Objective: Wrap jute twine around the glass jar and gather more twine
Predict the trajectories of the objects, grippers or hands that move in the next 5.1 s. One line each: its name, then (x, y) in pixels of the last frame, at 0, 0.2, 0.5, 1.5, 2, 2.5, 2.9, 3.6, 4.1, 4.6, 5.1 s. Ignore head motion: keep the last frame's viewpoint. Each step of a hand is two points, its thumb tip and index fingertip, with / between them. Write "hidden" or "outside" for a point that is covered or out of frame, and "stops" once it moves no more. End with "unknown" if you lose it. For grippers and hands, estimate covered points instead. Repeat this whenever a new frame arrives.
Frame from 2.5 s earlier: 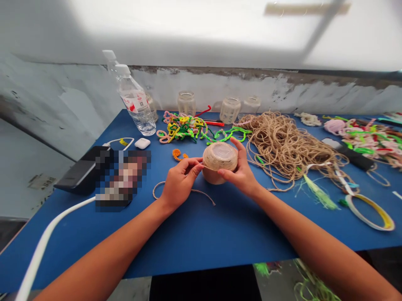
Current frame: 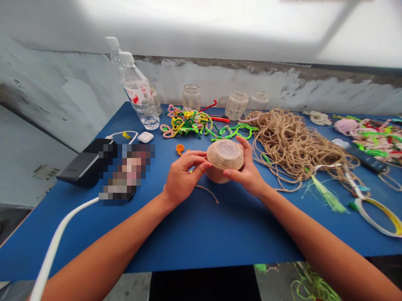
right hand: (221, 173)/(234, 138) (222, 172)/(235, 138) (225, 171)/(235, 139) (223, 174)/(234, 139) (226, 171)/(226, 141) (226, 173)/(228, 141) (227, 170)/(229, 141) (225, 170)/(239, 140) (222, 172)/(237, 137) stops

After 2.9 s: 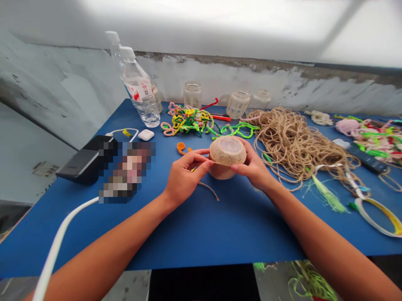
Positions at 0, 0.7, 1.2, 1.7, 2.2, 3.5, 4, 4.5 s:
jute twine strand: (196, 181) (197, 181) (197, 181) (197, 181) (199, 181) (201, 178) (202, 177) (204, 179)
right hand: (229, 168)/(231, 139) (227, 169)/(241, 139) (224, 171)/(238, 135) (224, 170)/(239, 133) (223, 171)/(242, 135) (222, 173)/(242, 133) stops

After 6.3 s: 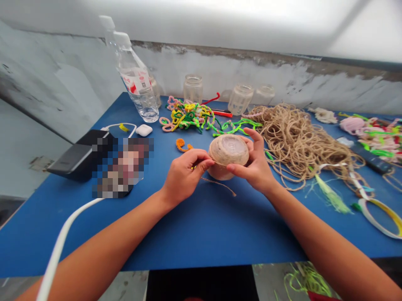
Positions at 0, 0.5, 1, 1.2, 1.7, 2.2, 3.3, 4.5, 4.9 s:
jute twine strand: (205, 178) (197, 180) (197, 178) (197, 179) (198, 180) (197, 183) (198, 183) (197, 186) (198, 187)

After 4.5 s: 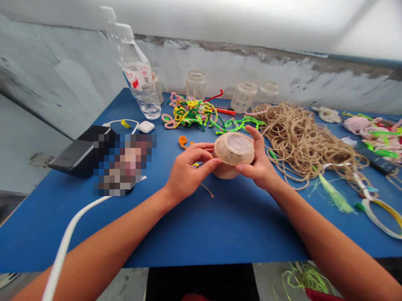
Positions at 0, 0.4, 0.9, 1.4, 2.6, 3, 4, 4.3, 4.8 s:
jute twine strand: (202, 184) (202, 185) (201, 184) (203, 183) (214, 159) (216, 160) (218, 163) stops

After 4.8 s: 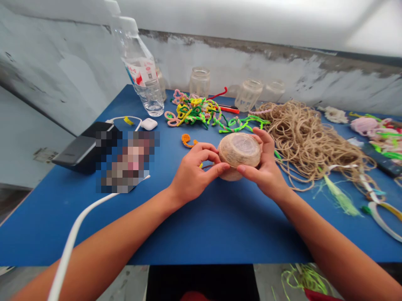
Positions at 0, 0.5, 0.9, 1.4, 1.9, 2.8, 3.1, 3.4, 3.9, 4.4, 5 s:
left hand: (231, 167)/(221, 167) (230, 162)/(221, 162) (231, 161)/(221, 161) (229, 162)/(222, 162) (226, 160)/(221, 161) (225, 158)/(219, 159) (230, 164)/(222, 166) (231, 166)/(224, 168) (228, 164)/(225, 163) (228, 161)/(222, 162) (226, 160)/(221, 163)
right hand: (235, 170)/(252, 133) (235, 168)/(249, 136) (235, 169)/(249, 135) (239, 167)/(250, 131) (247, 165)/(249, 125) (242, 163)/(249, 128) (249, 162)/(245, 128) (249, 166)/(244, 128) (242, 165)/(247, 129) (237, 168)/(249, 128) (237, 167)/(246, 130)

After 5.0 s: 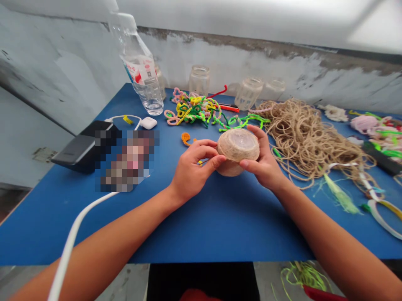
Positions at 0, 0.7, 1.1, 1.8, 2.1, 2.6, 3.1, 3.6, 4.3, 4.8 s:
left hand: (226, 158)/(221, 162) (230, 166)/(224, 165) (230, 166)/(225, 165) (226, 160)/(223, 160) (224, 157)/(221, 156) (225, 157)/(221, 156) (225, 158)/(222, 158) (224, 158)/(222, 158) (226, 161)/(224, 161) (225, 161)/(224, 162)
right hand: (237, 165)/(246, 128) (249, 165)/(248, 125) (246, 166)/(247, 126) (238, 166)/(253, 125) (241, 166)/(251, 125) (245, 166)/(249, 127) (239, 165)/(253, 122) (236, 164)/(249, 127) (240, 165)/(249, 127) (240, 169)/(247, 128)

